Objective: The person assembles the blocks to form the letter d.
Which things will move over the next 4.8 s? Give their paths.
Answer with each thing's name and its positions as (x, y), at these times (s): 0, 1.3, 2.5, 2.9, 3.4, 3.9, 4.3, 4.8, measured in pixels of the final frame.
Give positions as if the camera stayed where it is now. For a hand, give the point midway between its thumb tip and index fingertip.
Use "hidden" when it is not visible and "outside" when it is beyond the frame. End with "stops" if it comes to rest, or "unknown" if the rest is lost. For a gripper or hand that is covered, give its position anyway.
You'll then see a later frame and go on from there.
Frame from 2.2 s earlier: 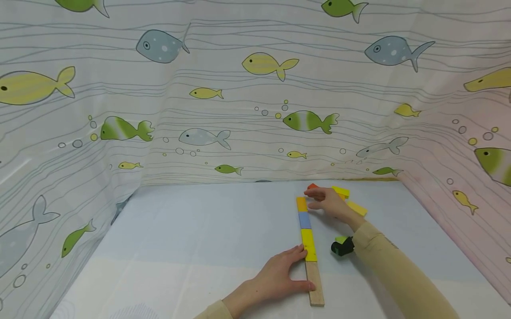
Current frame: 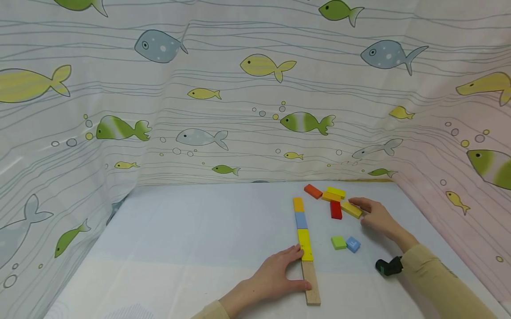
pale yellow rectangular block: (351, 210) (352, 210) (353, 210) (354, 210) (353, 209) (348, 206) (336, 207) (319, 212)
right hand: (353, 211) (346, 210) (354, 212) (355, 212) (356, 211) (350, 207) (338, 207) (320, 212)

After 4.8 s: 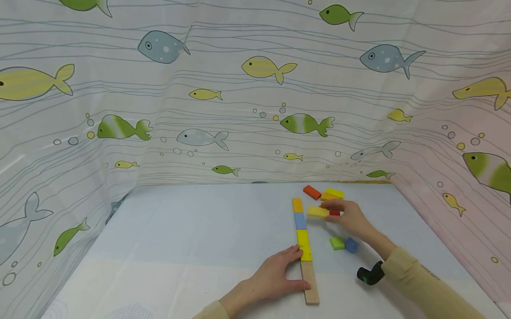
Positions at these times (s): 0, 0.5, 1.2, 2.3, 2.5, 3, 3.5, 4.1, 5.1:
pale yellow rectangular block: (318, 213) (304, 220) (290, 227) (284, 231) stops
right hand: (319, 212) (305, 219) (290, 225) (283, 229) stops

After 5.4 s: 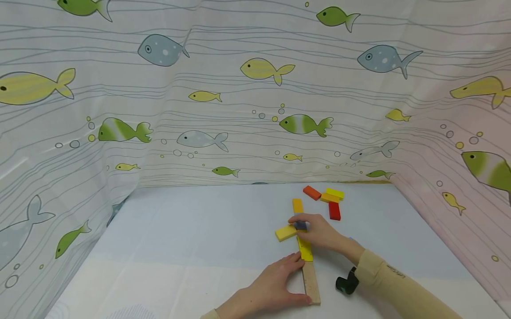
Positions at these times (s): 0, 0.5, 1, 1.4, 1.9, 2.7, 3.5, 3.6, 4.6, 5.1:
right hand: (289, 229) (298, 226) (313, 228) (325, 222) (334, 214) stops

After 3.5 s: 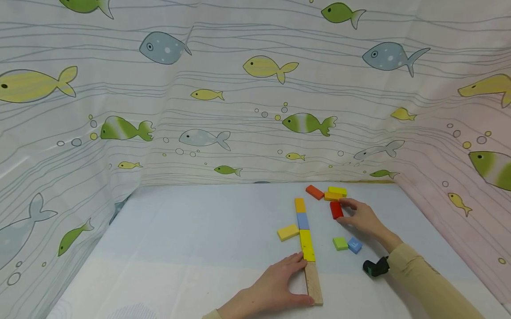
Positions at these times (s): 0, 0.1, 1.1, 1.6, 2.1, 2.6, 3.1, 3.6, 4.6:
dark red rectangular block: (337, 210) (337, 210) (337, 211) (336, 213) (335, 214) (330, 214) (322, 218) (312, 222) (284, 232)
right hand: (335, 210) (335, 210) (334, 212) (337, 213) (337, 214) (332, 214) (323, 216) (313, 219) (284, 229)

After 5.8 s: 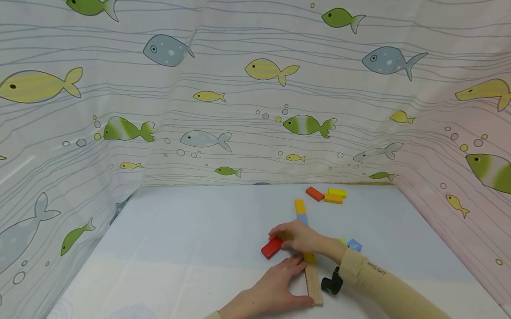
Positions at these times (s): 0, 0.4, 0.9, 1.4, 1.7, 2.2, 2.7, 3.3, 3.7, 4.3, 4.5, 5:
right hand: (270, 243) (270, 241) (269, 241) (271, 240) (275, 238) (282, 236) (291, 233) (299, 228) (306, 222) (323, 211) (328, 207) (337, 202)

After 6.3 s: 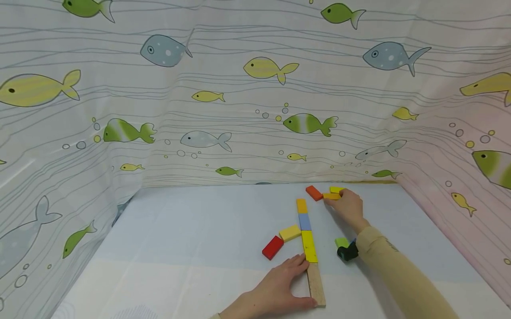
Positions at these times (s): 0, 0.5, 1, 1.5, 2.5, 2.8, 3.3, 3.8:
yellow-orange rectangular block: (332, 196) (331, 196) (333, 199) (333, 206) (325, 219) (319, 225) (316, 229) (308, 233)
right hand: (329, 198) (329, 197) (331, 201) (331, 207) (324, 219) (319, 225) (314, 229) (306, 235)

